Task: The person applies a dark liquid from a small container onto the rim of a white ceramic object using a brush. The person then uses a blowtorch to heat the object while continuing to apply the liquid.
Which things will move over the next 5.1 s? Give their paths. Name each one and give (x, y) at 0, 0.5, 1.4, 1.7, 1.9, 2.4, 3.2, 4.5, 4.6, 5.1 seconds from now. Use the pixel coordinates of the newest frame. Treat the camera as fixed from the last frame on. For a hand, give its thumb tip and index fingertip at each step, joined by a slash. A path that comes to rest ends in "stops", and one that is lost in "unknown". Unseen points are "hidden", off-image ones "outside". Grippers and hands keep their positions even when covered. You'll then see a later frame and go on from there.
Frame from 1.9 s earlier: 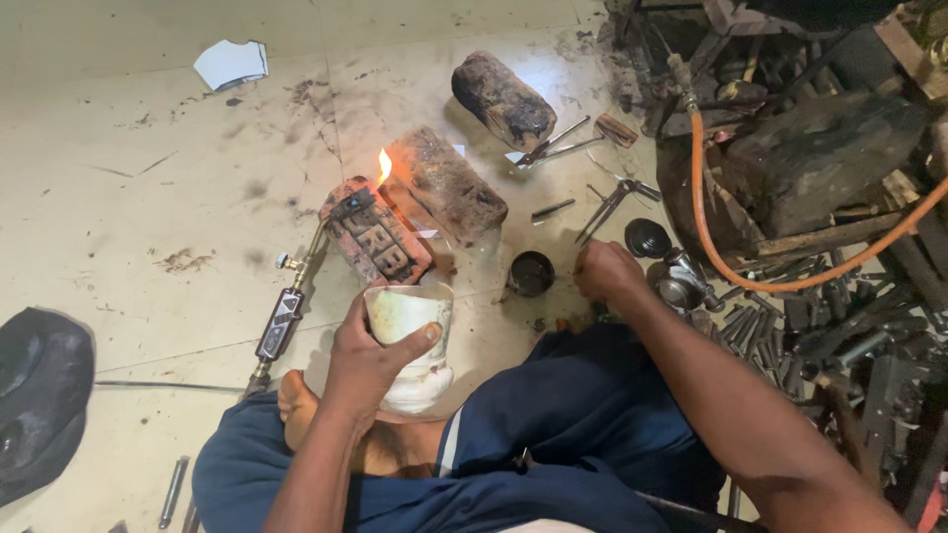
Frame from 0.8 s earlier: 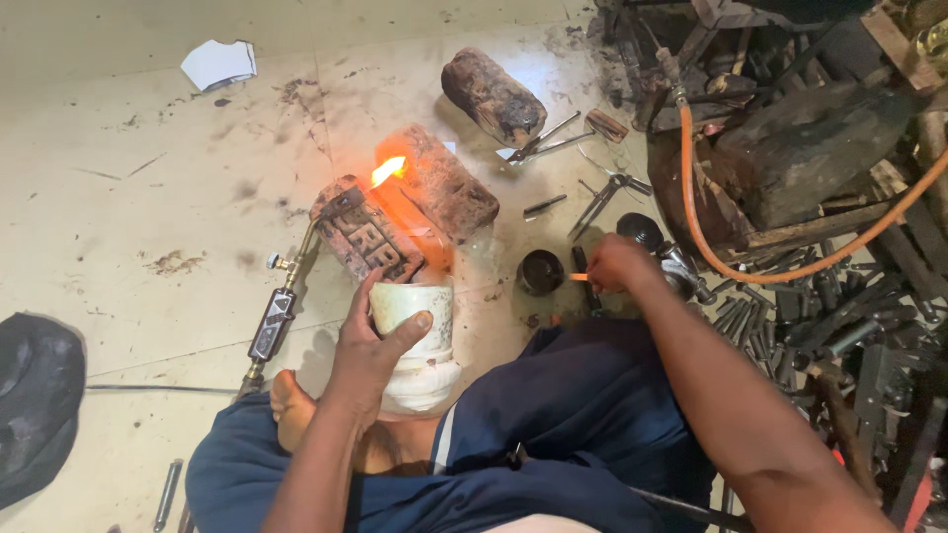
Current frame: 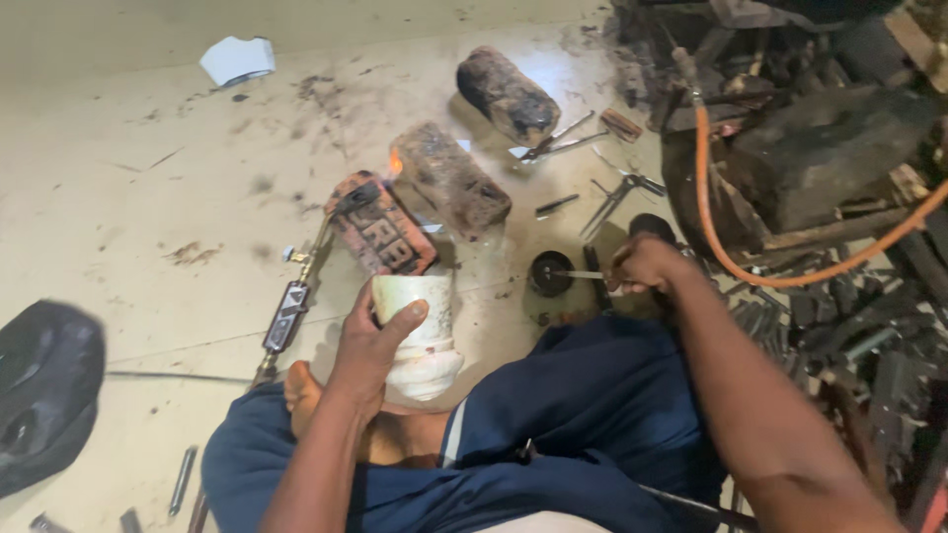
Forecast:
white vase-shaped vessel: (416, 336) (420, 330) (409, 333) (396, 335) (387, 333) (409, 328) (412, 325) (413, 322) (418, 324) (425, 329)
thin metal applicator tool: (582, 274) (501, 317) (463, 342) (470, 341) (505, 306) (586, 277) (596, 294) (547, 301) (514, 322) (459, 340)
left hand: (424, 308)/(412, 276) (422, 300)/(413, 275) (389, 304)/(402, 267) (369, 305)/(405, 280) (351, 307)/(384, 270) (409, 308)/(410, 278) (394, 307)/(397, 273) (409, 302)/(410, 284) (413, 303)/(413, 282) (419, 306)/(422, 286)
right hand: (609, 274)/(610, 281) (560, 308)/(536, 296) (533, 335)/(516, 327) (536, 333)/(519, 325) (566, 306)/(548, 299) (608, 276)/(600, 270) (617, 293)/(610, 294) (601, 305)/(583, 289) (571, 316)/(547, 300) (536, 332)/(499, 318)

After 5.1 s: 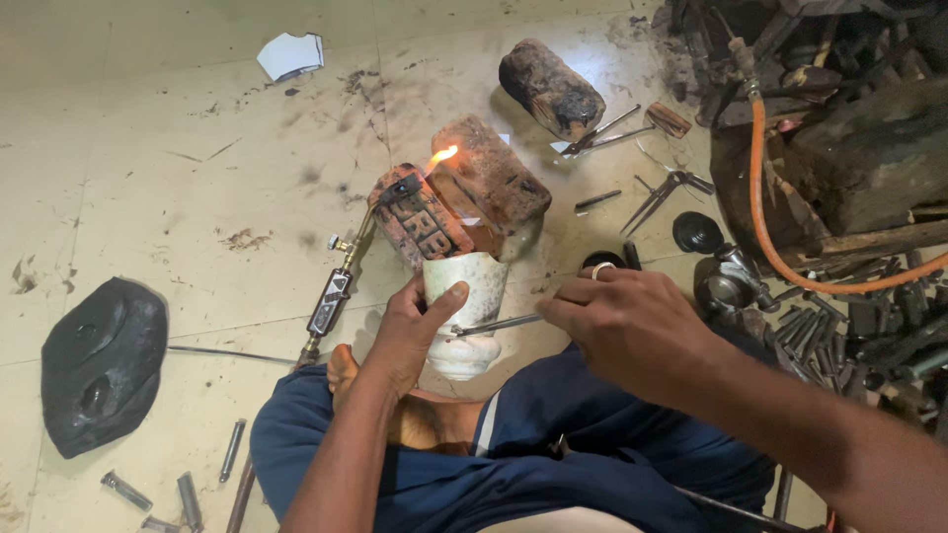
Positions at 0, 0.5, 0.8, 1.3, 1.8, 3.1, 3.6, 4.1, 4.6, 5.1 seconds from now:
white vase-shaped vessel: (465, 312) (461, 314) (444, 309) (422, 301) (424, 307) (422, 301) (446, 308) (451, 310) (439, 304) (430, 300)
thin metal applicator tool: (499, 324) (500, 328) (504, 327) (572, 285) (640, 281) (622, 269) (505, 316) (495, 322) (516, 321) (649, 268)
left hand: (461, 289)/(464, 271) (463, 291)/(460, 267) (439, 281)/(433, 250) (401, 272)/(408, 242) (401, 268)/(418, 241) (411, 273)/(416, 256) (435, 278)/(443, 258) (446, 281)/(444, 249) (422, 272)/(438, 252) (439, 285)/(432, 251)
right hand: (578, 320)/(540, 304) (584, 343)/(548, 312) (587, 342)/(555, 314) (631, 302)/(617, 286) (670, 276)/(667, 278) (657, 276)/(650, 273) (564, 310)/(545, 298) (566, 330)/(537, 308) (585, 332)/(561, 309) (689, 272)/(675, 262)

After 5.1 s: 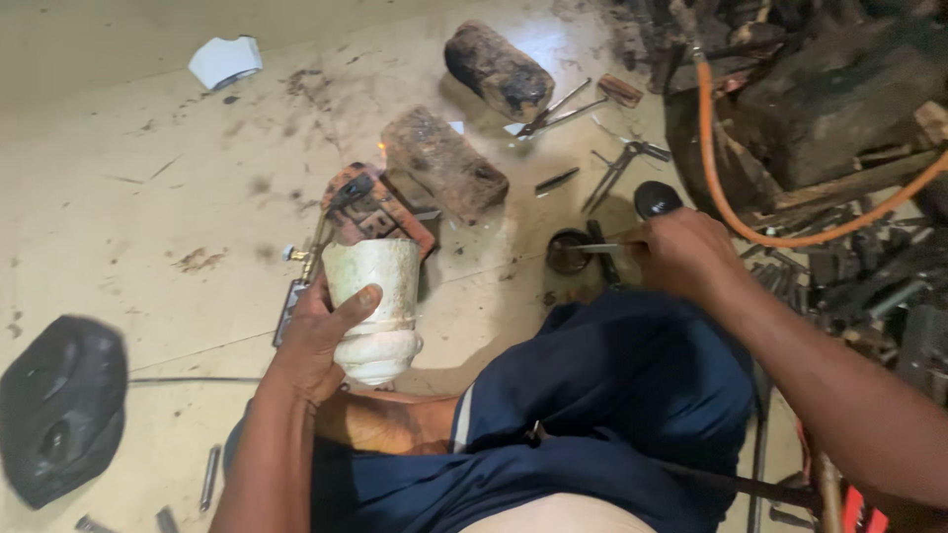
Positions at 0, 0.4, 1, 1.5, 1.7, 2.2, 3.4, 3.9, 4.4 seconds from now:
white vase-shaped vessel: (373, 309) (383, 317) (387, 319) (378, 317) (375, 312) (405, 311) (404, 310) (381, 315) (370, 309)
thin metal applicator tool: (600, 249) (604, 258) (612, 262) (616, 265) (606, 258) (479, 309) (445, 326) (446, 334) (473, 328)
left hand: (377, 294)/(372, 258) (370, 302)/(369, 257) (389, 303)/(384, 269) (367, 296)/(375, 270) (361, 294)/(375, 268) (389, 292)/(404, 267) (379, 286)/(399, 257) (338, 290)/(382, 280) (310, 284)/(363, 263)
right hand: (638, 249)/(625, 240) (627, 244)/(627, 246) (641, 263)/(643, 256) (637, 262)/(638, 271) (632, 255)/(629, 259) (532, 295)/(519, 286) (518, 322)/(492, 309) (519, 334)/(496, 317) (544, 322)/(527, 314)

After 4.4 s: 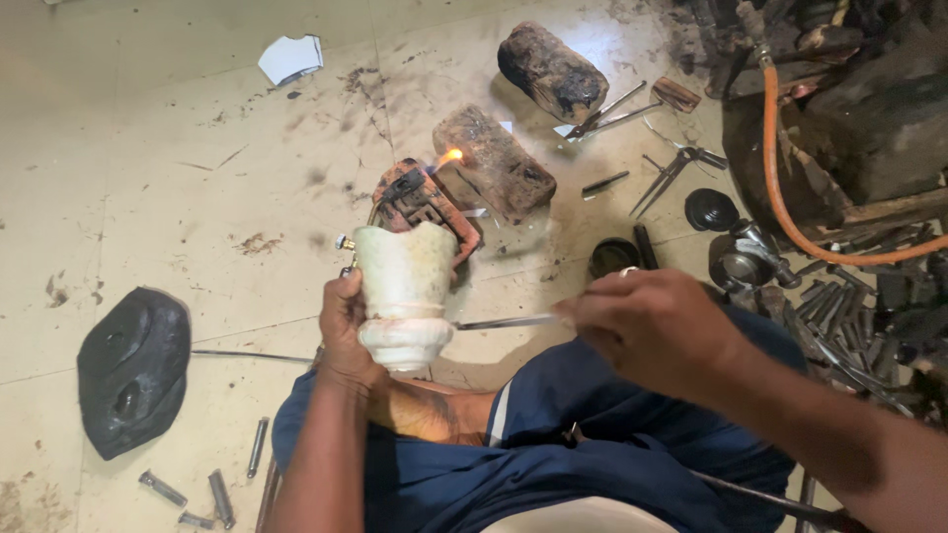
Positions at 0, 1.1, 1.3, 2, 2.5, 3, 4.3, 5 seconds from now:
white vase-shaped vessel: (406, 296) (440, 314) (444, 318) (437, 311) (446, 309) (454, 305) (456, 315) (465, 320)
thin metal applicator tool: (508, 321) (653, 272) (661, 273) (658, 268) (663, 276) (681, 285) (526, 290) (510, 306)
left hand: (352, 268)/(402, 251) (437, 326)/(413, 261) (449, 336)/(433, 273) (437, 315)/(409, 255) (448, 313)/(415, 256) (460, 310)/(413, 246) (419, 290)/(444, 291) (416, 291)/(460, 292)
right hand: (580, 321)/(563, 312) (676, 250)/(676, 252) (688, 265)/(694, 255) (686, 265)/(687, 263) (694, 272)/(696, 274) (708, 285)/(707, 290) (589, 282)/(568, 268) (611, 302)/(551, 284)

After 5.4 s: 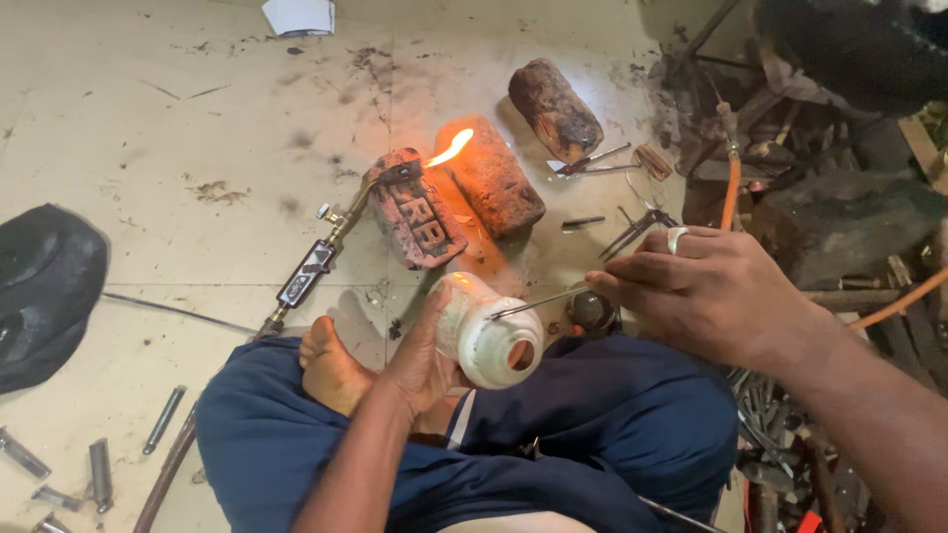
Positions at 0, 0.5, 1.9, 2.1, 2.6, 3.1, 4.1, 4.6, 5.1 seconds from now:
white vase-shaped vessel: (486, 330) (496, 334) (489, 332) (474, 318) (449, 284) (430, 283) (450, 305) (460, 308) (467, 302)
thin metal applicator tool: (541, 301) (533, 294) (553, 291) (617, 249) (629, 293) (613, 292) (638, 326) (637, 327) (593, 284)
left hand: (438, 283)/(496, 299) (444, 284)/(503, 307) (439, 288)/(485, 303) (427, 276)/(470, 291) (401, 253)/(439, 275) (394, 249)/(423, 279) (423, 275)/(419, 264) (436, 294)/(425, 278) (430, 290)/(443, 289)
right hand: (636, 304)/(595, 281) (617, 284)/(583, 270) (648, 248)/(623, 253) (687, 241)/(669, 239) (666, 305)/(661, 296) (647, 306)/(642, 299) (665, 327)/(670, 330) (661, 329)/(654, 332) (648, 297)/(638, 278)

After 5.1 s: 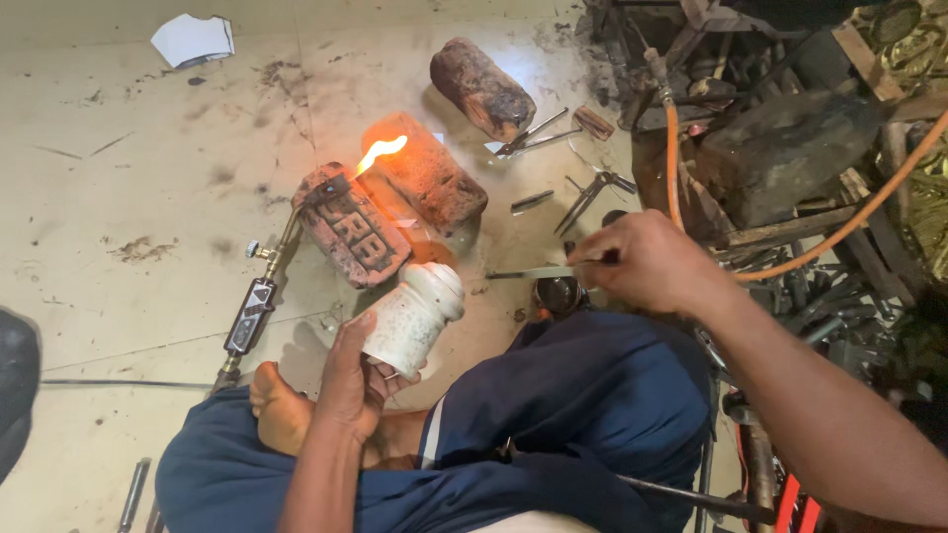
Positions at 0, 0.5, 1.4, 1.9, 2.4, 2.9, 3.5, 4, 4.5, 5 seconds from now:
white vase-shaped vessel: (412, 317) (419, 319) (361, 270) (355, 269) (375, 277) (375, 277) (368, 277) (365, 285) (369, 280) (371, 288)
thin metal applicator tool: (535, 272) (494, 269) (467, 241) (465, 246) (466, 250) (468, 251) (468, 255) (488, 256) (593, 284) (596, 291)
left hand: (368, 315)/(387, 308) (379, 322)/(385, 306) (336, 302)/(308, 256) (309, 298)/(302, 256) (317, 303)/(342, 260) (315, 303)/(341, 259) (307, 299)/(341, 255) (295, 295)/(355, 264) (358, 324)/(327, 270) (332, 312)/(313, 273)
right hand: (590, 276)/(578, 257) (545, 265)/(533, 257) (533, 256)/(524, 244) (530, 266)/(518, 253) (535, 264)/(521, 248) (538, 268)/(525, 251) (537, 277)/(528, 260) (556, 270)/(546, 256) (618, 288)/(622, 280) (615, 286)/(617, 283)

